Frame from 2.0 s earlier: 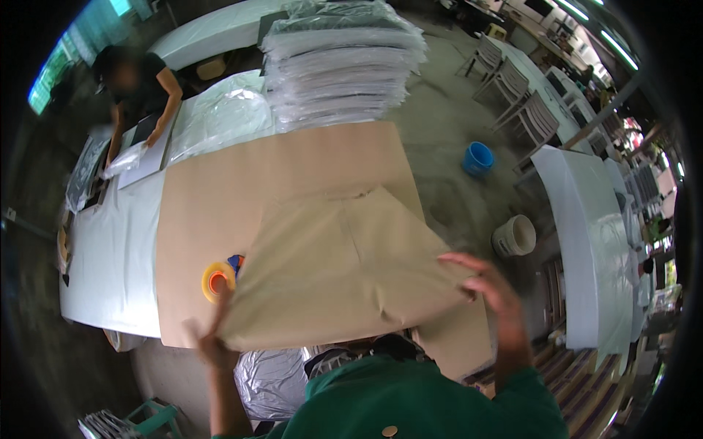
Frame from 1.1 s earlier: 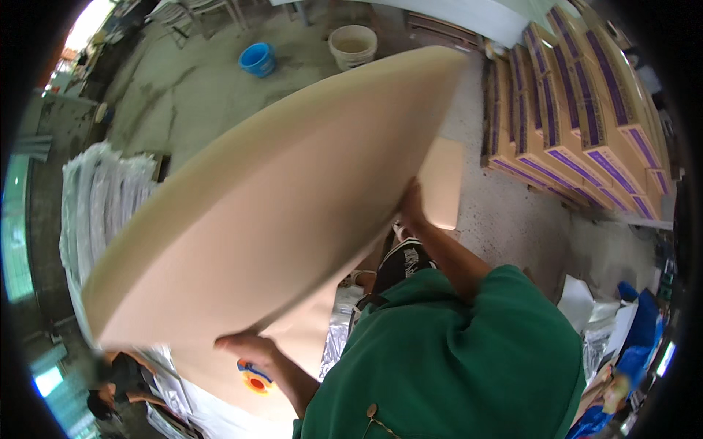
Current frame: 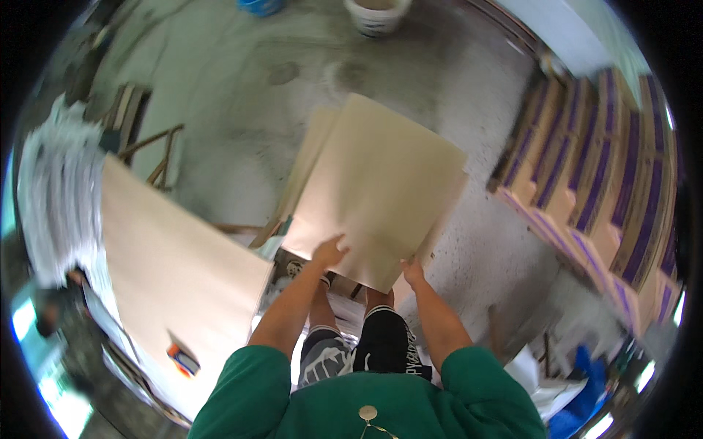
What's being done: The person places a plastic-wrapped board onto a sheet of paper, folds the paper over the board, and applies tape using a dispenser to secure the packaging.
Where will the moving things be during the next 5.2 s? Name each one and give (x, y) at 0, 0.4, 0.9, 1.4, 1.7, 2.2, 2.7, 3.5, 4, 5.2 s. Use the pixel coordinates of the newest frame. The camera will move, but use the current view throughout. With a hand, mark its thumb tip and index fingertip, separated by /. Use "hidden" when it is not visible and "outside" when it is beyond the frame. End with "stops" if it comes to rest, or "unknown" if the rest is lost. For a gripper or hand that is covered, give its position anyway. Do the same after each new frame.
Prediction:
brown paper-wrapped package: (376, 189) (370, 201) (336, 198) stops
blue and orange tape dispenser: (183, 360) (183, 360) (182, 357) (188, 387) stops
bundle of plastic-wrapped black boards: (284, 361) (284, 361) (284, 361) (284, 361) (284, 361) (298, 346) (301, 330) (306, 323) (298, 373) (196, 388)
left hand: (350, 249)/(342, 234) (270, 352)/(270, 347) (198, 355)/(185, 354) (215, 387)/(212, 393) (335, 372)/(340, 373) (343, 363)/(357, 358) (335, 365)/(345, 354) (341, 353)/(354, 343) (354, 367)/(352, 344) (196, 401)/(188, 392)
right hand: (402, 258)/(410, 253) (400, 228)/(409, 212) (259, 218)/(269, 198) (269, 227)/(283, 191) (268, 323)/(280, 313) (259, 310)/(265, 287) (249, 308)/(256, 296) (281, 312)/(285, 300) (281, 404)/(269, 395) (129, 337)/(121, 313)

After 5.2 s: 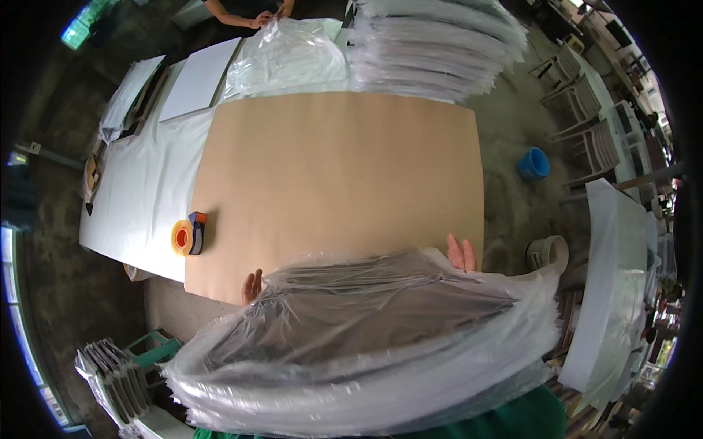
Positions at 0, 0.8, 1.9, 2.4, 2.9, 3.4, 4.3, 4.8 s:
bundle of plastic-wrapped black boards: (368, 335) (343, 182) (340, 198) (336, 196) (390, 190) (390, 200) stops
large brown paper sheet: (341, 181) (341, 181) (295, 209) (296, 206) (332, 203) (355, 211) (361, 204) (364, 204)
left hand: (250, 299)/(246, 276) (256, 219)/(268, 227) (209, 230)/(189, 233) (196, 234)/(194, 237) (371, 253)/(369, 250) (368, 250)/(363, 247) (361, 247)/(355, 244) (362, 247)/(356, 245)
right hand: (467, 272)/(463, 239) (403, 216)/(411, 231) (400, 210)/(413, 230) (398, 211)/(412, 234) (390, 207)/(408, 227) (475, 261)/(487, 266) (458, 276)/(469, 271) (460, 274)/(473, 268)

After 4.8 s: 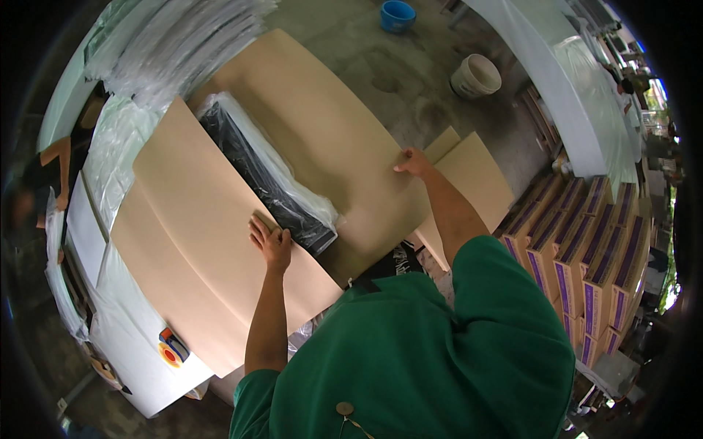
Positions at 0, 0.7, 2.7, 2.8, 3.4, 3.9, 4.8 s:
large brown paper sheet: (269, 187) (254, 209) (266, 185) (265, 185) (221, 210) (214, 204) (234, 203)
left hand: (287, 231)/(282, 234) (293, 229)/(290, 232) (291, 230)/(287, 230) (291, 230)/(287, 230) (189, 257)/(180, 253) (208, 235)/(193, 228) (213, 231)/(216, 233)
right hand: (394, 168)/(404, 152) (272, 167)/(289, 168) (366, 129)/(371, 121) (365, 129)/(372, 122) (242, 235)/(245, 242) (225, 265)/(232, 268) (258, 139)/(267, 125)

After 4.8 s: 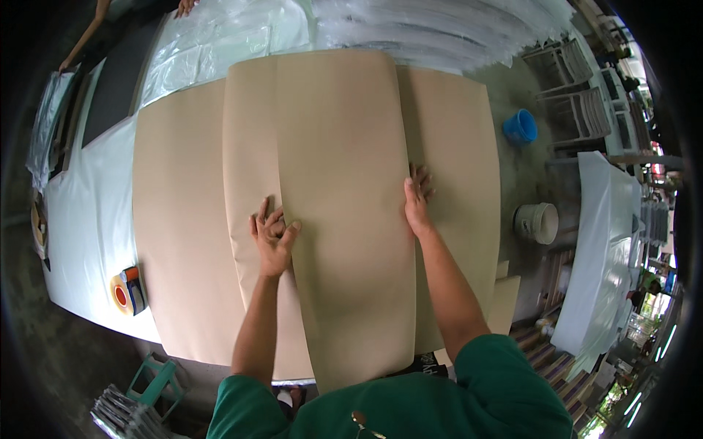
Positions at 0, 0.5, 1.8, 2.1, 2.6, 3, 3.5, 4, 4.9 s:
blue and orange tape dispenser: (127, 292) (127, 292) (127, 292) (127, 292) (129, 285) (262, 182) (296, 370) (270, 196) (278, 380)
large brown paper sheet: (324, 209) (327, 219) (323, 219) (324, 218) (313, 224) (327, 230) (331, 235) stops
left hand: (288, 226)/(287, 229) (243, 226)/(231, 209) (312, 205)/(307, 177) (310, 204)/(308, 183) (135, 283)/(117, 278) (268, 151)/(252, 145) (295, 339)/(292, 323) (289, 155)/(269, 155) (297, 356)/(281, 342)
right hand: (410, 178)/(417, 166) (407, 176)/(430, 160) (353, 209)/(348, 210) (317, 215)/(322, 221) (320, 237)/(313, 207) (316, 238)/(319, 166) (319, 238)/(308, 167) (320, 241)/(306, 172) (300, 224)/(293, 172)

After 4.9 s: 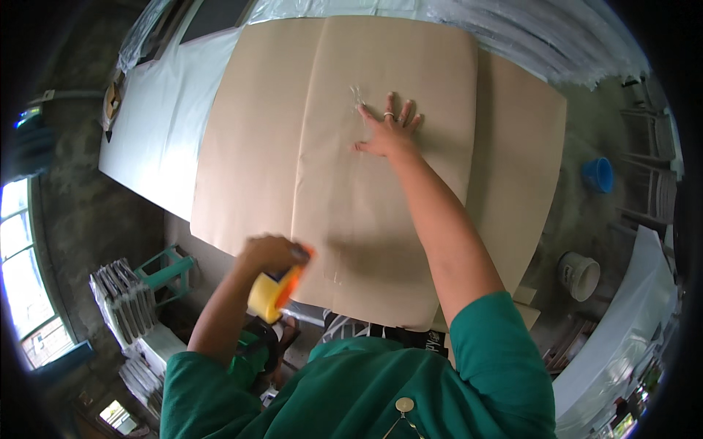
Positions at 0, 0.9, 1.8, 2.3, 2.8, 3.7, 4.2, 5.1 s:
blue and orange tape dispenser: (279, 283) (244, 171) stops
large brown paper sheet: (384, 170) (392, 209) (403, 202) (403, 190) (405, 191) (417, 198) (421, 210) (411, 228)
left hand: (307, 264)/(299, 250) (333, 271)/(315, 254) (326, 256)/(338, 262) (308, 254)/(319, 263) (321, 261)/(326, 259) (430, 273)/(449, 253) (446, 272)/(464, 248) (407, 335)/(409, 323)
right hand: (358, 148)/(366, 102) (470, 285)/(473, 272) (466, 275)/(477, 275) (455, 298)/(462, 302) (457, 274)/(451, 267) (451, 268)/(473, 253) (451, 287)/(460, 279) (397, 306)/(390, 311)

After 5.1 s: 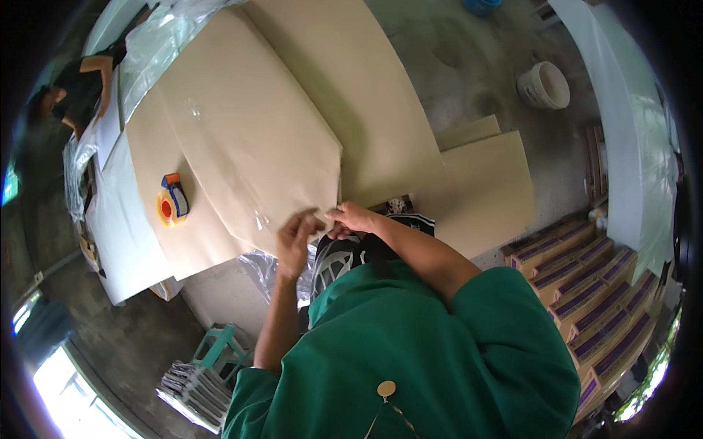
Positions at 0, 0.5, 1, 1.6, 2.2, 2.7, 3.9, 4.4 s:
blue and orange tape dispenser: (171, 201) (171, 201) (171, 201) (171, 201) (171, 201) (171, 201) (216, 122) (270, 151)
large brown paper sheet: (253, 137) (245, 140) (248, 139) (259, 137) (250, 127) (254, 124) (257, 112) (249, 109)
left hand: (311, 216)/(316, 207) (323, 178)/(309, 153) (329, 174)/(320, 145) (298, 204)/(288, 179) (298, 208)/(283, 199) (285, 201)/(277, 201) (227, 134)/(207, 94) (295, 146)/(286, 137)
right hand: (327, 211)/(329, 222) (336, 163)/(329, 134) (337, 227)/(345, 207) (347, 188)/(359, 211) (313, 127)/(314, 144) (348, 117)/(360, 120) (298, 165)/(329, 115) (303, 156)/(329, 115)

